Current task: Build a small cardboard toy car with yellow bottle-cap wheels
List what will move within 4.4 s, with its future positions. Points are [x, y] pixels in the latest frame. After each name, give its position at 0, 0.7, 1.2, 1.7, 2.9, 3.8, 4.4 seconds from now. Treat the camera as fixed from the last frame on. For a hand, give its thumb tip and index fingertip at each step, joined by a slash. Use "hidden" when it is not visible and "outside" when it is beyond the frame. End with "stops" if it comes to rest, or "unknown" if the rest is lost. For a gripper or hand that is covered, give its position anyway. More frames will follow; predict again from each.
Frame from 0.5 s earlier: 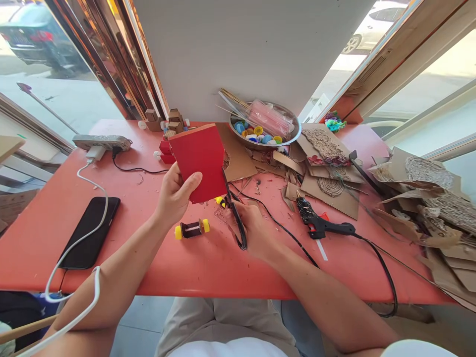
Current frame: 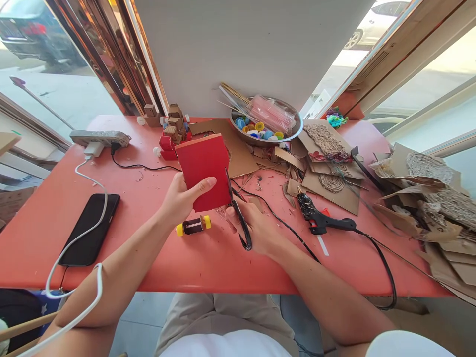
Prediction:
red and brown cardboard piece: [204, 173] [209, 178] [215, 184] [217, 188] [222, 195] [227, 202] [220, 191]
black-handled scissors: [237, 210] [240, 212] [242, 209] [244, 207] [251, 206] [255, 205] [279, 176]
left hand: [223, 176]/[218, 173] [232, 187]/[222, 183] [239, 194]/[225, 189] [239, 197]/[228, 192] [245, 203]/[234, 202] [252, 212]/[241, 204] [241, 195]/[233, 194]
right hand: [216, 203]/[231, 220] [229, 203]/[236, 224] [233, 200]/[236, 223] [225, 198]/[239, 224] [241, 195]/[238, 220] [248, 190]/[253, 212] [275, 166]/[245, 179]

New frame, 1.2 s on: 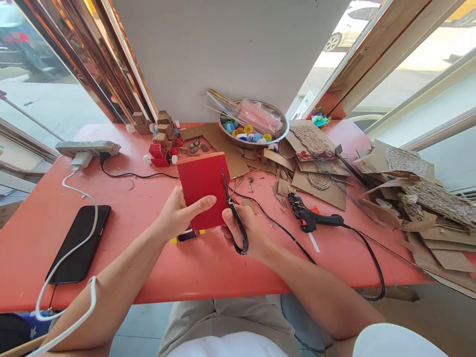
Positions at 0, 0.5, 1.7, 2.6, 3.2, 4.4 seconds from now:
red and brown cardboard piece: [205, 190] [207, 194] [212, 201] [218, 207] [211, 197] [207, 182]
black-handled scissors: [233, 213] [235, 211] [240, 210] [245, 209] [266, 179] [248, 189]
left hand: [228, 200]/[215, 195] [228, 202]/[219, 197] [234, 208]/[225, 206] [242, 216]/[232, 208] [230, 200]/[224, 199] [194, 163]/[178, 177]
right hand: [222, 206]/[229, 227] [214, 204]/[232, 228] [228, 201]/[230, 224] [235, 196]/[244, 215] [260, 171]/[235, 183] [215, 203]/[240, 208]

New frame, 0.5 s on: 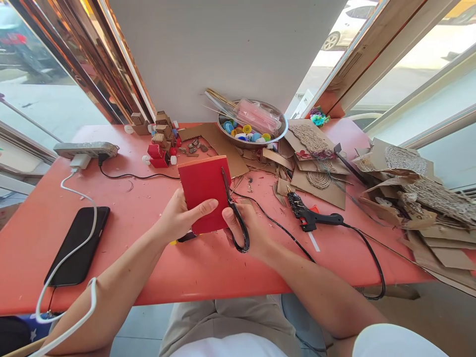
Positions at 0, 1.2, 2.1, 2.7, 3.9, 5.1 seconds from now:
red and brown cardboard piece: [206, 194] [211, 201] [217, 208] [209, 197] [206, 182] hidden
black-handled scissors: [234, 211] [239, 210] [243, 209] [264, 179] [247, 189] [237, 195]
left hand: [227, 202]/[217, 197] [233, 208]/[224, 206] [240, 216]/[231, 208] [228, 200]/[223, 199] [192, 164]/[176, 178] unknown
right hand: [213, 205]/[231, 228] [226, 201]/[230, 225] [233, 196]/[243, 215] [258, 171]/[234, 183] [214, 204]/[239, 208] [201, 209]/[216, 204]

